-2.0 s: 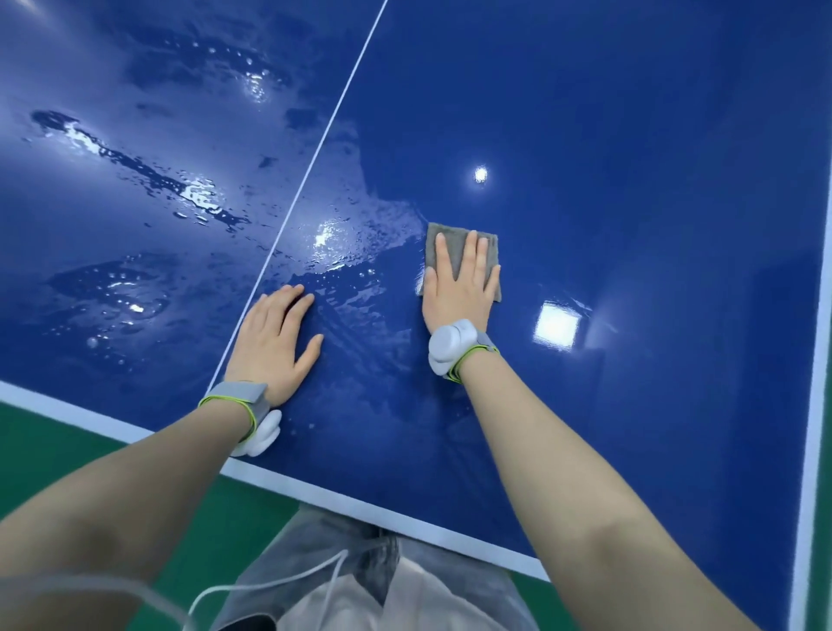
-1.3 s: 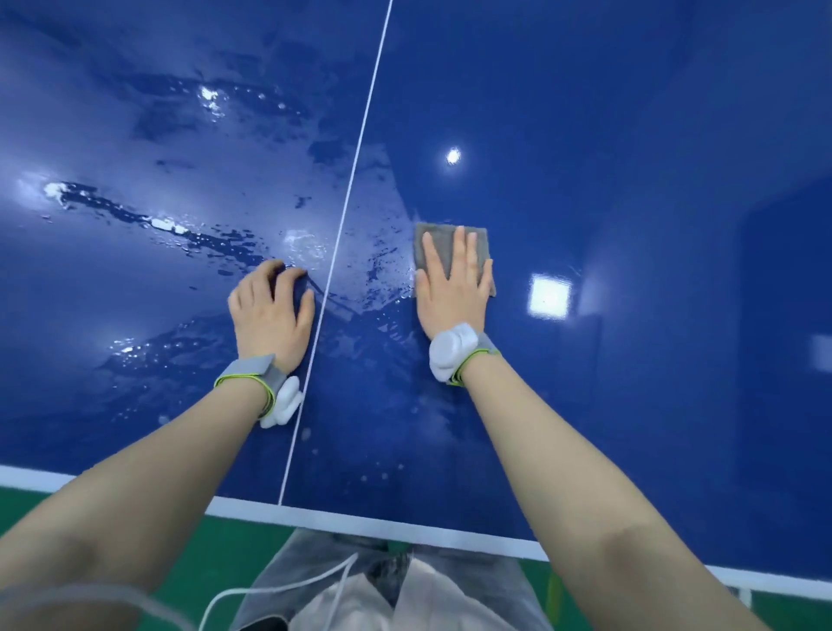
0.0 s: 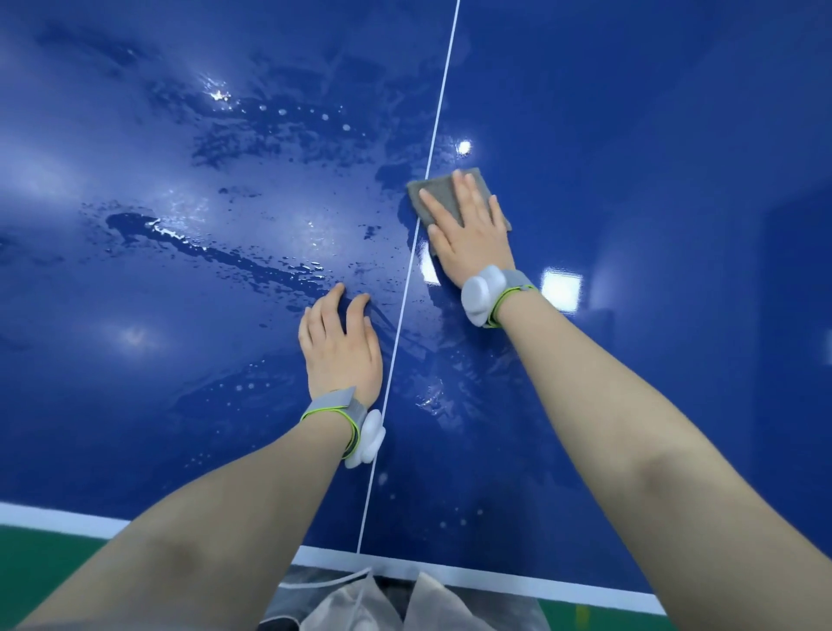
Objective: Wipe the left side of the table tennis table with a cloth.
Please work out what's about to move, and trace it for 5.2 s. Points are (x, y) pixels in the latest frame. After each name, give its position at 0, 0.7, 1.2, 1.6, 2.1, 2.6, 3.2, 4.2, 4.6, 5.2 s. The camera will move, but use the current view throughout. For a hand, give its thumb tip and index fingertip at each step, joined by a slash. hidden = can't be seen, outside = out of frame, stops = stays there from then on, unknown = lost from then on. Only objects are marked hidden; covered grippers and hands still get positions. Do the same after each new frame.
folded gray cloth: (455, 208) (479, 287) (470, 355) (424, 384) (424, 411) (444, 441) (442, 451) (478, 458) (489, 440) (510, 422)
left hand: (359, 318)/(356, 297) (356, 320)/(355, 301) (346, 342)/(353, 315) (351, 355)/(358, 330) (350, 354)/(365, 340) (362, 382)/(370, 364) (378, 409)/(378, 390) (428, 415)/(422, 380) (442, 391)/(430, 351) (446, 393)/(435, 349)
right hand: (437, 224)/(429, 188) (452, 301)/(457, 259) (451, 372)/(448, 332) (411, 415)/(405, 381) (403, 453)/(392, 413) (410, 481)/(406, 424) (402, 500)/(402, 441) (454, 488)/(452, 436) (459, 470)/(462, 436) (483, 439)/(491, 383)

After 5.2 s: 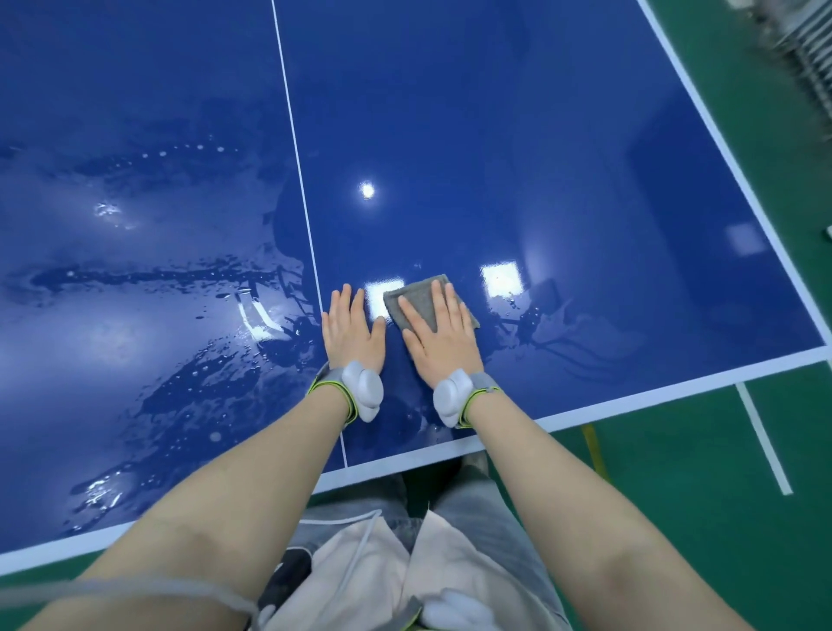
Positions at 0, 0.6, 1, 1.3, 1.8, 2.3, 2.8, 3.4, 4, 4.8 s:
folded gray cloth: (428, 311) (459, 310) (524, 311) (521, 320) (538, 337) (620, 340) (669, 329) (698, 325) (748, 313) (756, 337)
left hand: (372, 313)/(352, 285) (394, 324)/(368, 298) (426, 337)/(395, 312) (447, 340)/(413, 315) (473, 351)/(444, 325) (497, 366)/(461, 344) (558, 340)/(528, 313) (578, 324)/(551, 292) (611, 329)/(579, 302) (655, 359)/(625, 334)
right hand: (408, 327)/(405, 293) (444, 326)/(435, 294) (497, 323)/(497, 292) (514, 340)/(499, 320) (531, 360)/(514, 340) (606, 358)/(586, 328) (649, 333)/(643, 305) (673, 324)/(679, 297) (723, 319)/(724, 290) (751, 356)/(718, 336)

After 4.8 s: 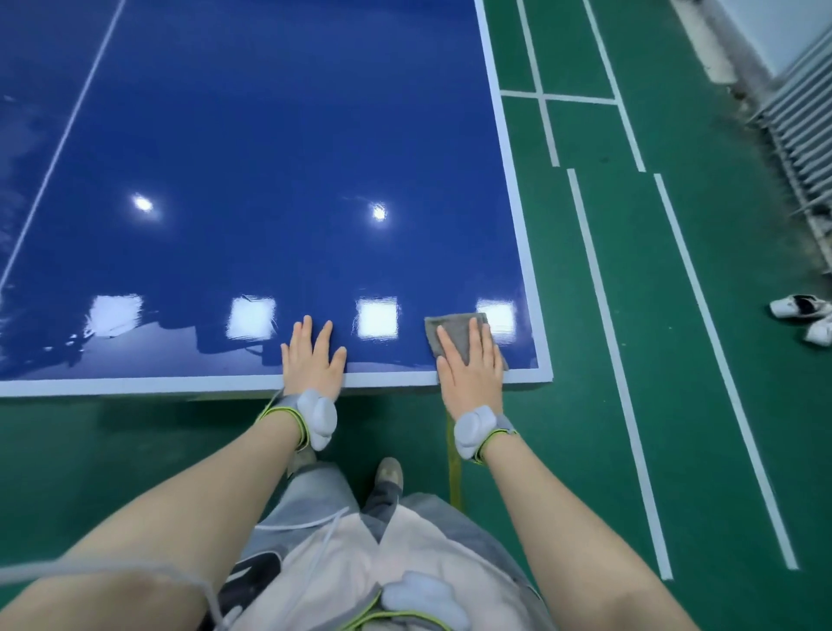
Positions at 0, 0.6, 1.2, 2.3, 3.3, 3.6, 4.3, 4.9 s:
folded gray cloth: (463, 346) (423, 361) (350, 366) (295, 370) (147, 371) (191, 340) (156, 335) (90, 345)
left hand: (336, 345)/(323, 318) (319, 352)/(315, 329) (199, 352)/(197, 333) (125, 364)/(123, 334) (98, 363)/(102, 337) (87, 372)/(86, 343) (8, 390)/(1, 369) outside
right hand: (441, 360)/(439, 342) (401, 371)/(410, 343) (321, 377)/(339, 346) (265, 373)/(286, 340) (120, 407)/(135, 392) (157, 357)/(172, 331) (128, 354)/(126, 317) (39, 359)/(82, 322)

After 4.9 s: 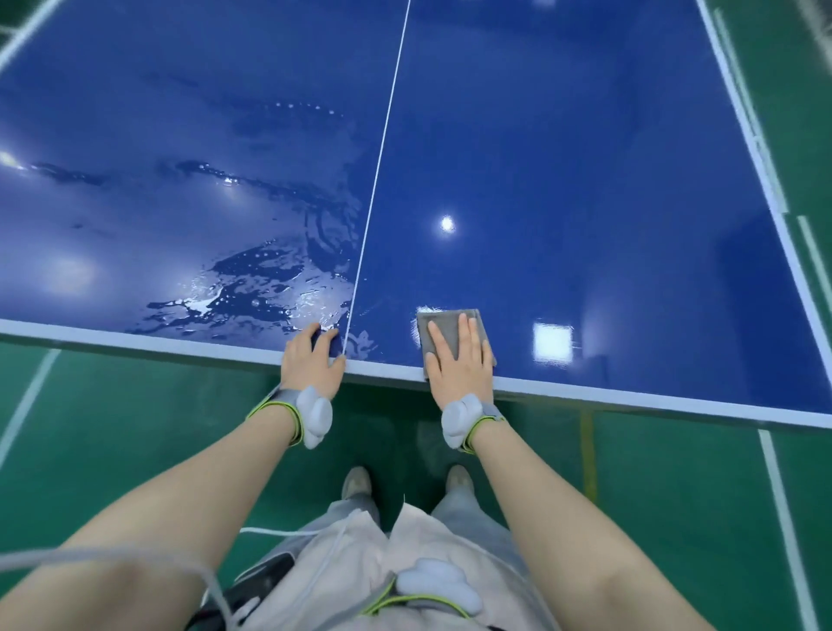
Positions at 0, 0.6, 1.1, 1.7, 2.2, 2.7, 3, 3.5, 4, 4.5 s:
folded gray cloth: (454, 342) (389, 339) (336, 342) (338, 312) (314, 297) (317, 260) (357, 234) (345, 217) (340, 193) (335, 189)
left hand: (338, 352)/(330, 324) (309, 352)/(303, 318) (294, 350)/(274, 302) (289, 354)/(273, 302) (261, 302)/(266, 278) (259, 277)/(269, 255) (262, 270)/(275, 245) (276, 249)/(282, 227) (285, 231)/(283, 212) (287, 226)/(286, 208)
right hand: (428, 350)/(432, 320) (365, 350)/(371, 324) (310, 358)/(315, 334) (316, 322)/(318, 299) (301, 313)/(298, 300) (298, 273)/(296, 253) (341, 242)/(338, 222) (331, 223)/(327, 211) (327, 199)/(320, 190) (324, 198)/(323, 187)

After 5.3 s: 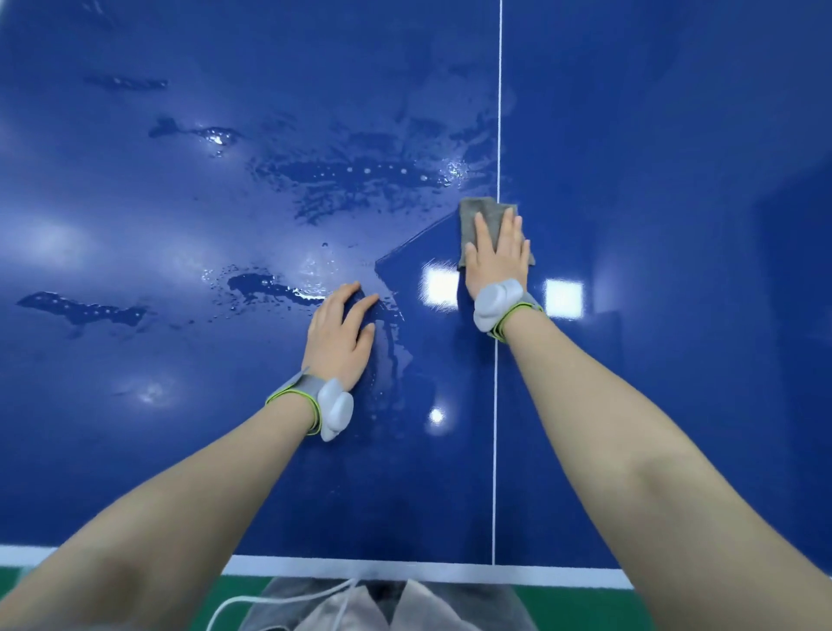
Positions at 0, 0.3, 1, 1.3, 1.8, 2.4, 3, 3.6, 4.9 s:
folded gray cloth: (491, 233) (424, 222) (386, 185) (475, 163) (396, 192) (398, 249) (388, 302) (369, 346) (391, 469)
left hand: (369, 322)/(369, 300) (344, 302)/(345, 282) (335, 271)/(338, 251) (334, 259)/(337, 241) (321, 274)/(327, 253) (309, 306)/(312, 279) (298, 335)/(300, 307) (291, 367)/(292, 333) (270, 461)/(274, 421)
right hand: (473, 245)/(482, 214) (405, 238)/(409, 203) (374, 198)/(367, 169) (452, 168)/(472, 142) (383, 206)/(380, 178) (381, 262)/(388, 226) (377, 318)/(378, 279) (358, 366)/(355, 324) (366, 503)/(377, 451)

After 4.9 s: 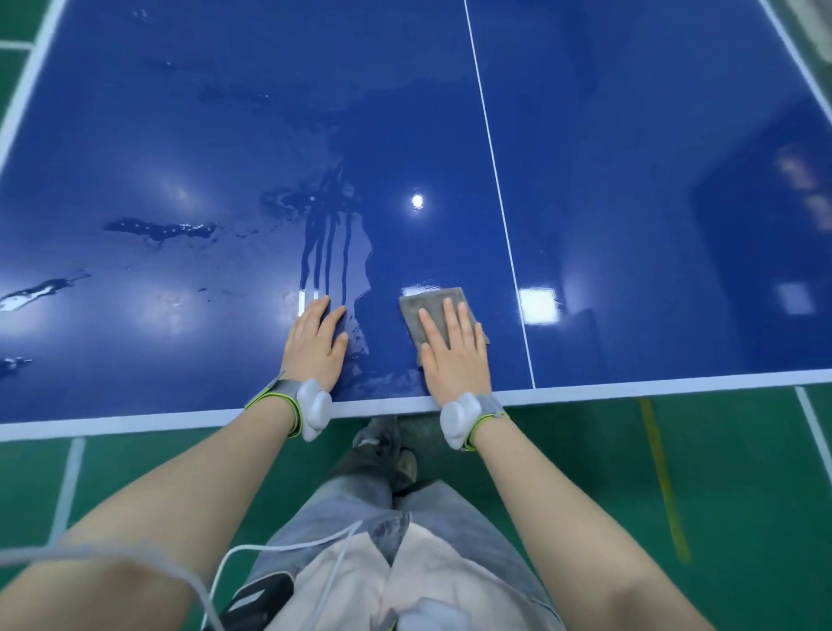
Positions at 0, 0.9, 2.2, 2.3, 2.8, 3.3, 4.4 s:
folded gray cloth: (441, 324) (463, 367) (303, 382) (291, 381) (293, 360) (343, 331) (309, 291)
left hand: (340, 327)/(337, 302) (314, 363)/(323, 336) (240, 377)/(258, 347) (236, 376)/(253, 348) (208, 364)/(220, 332) (214, 329)/(214, 304) (228, 293)/(238, 276)
right hand: (426, 347)/(424, 321) (431, 375)/(449, 345) (265, 399)/(293, 367) (254, 412)/(276, 392) (259, 372)/(274, 334) (317, 338)/(335, 300) (292, 298)/(286, 273)

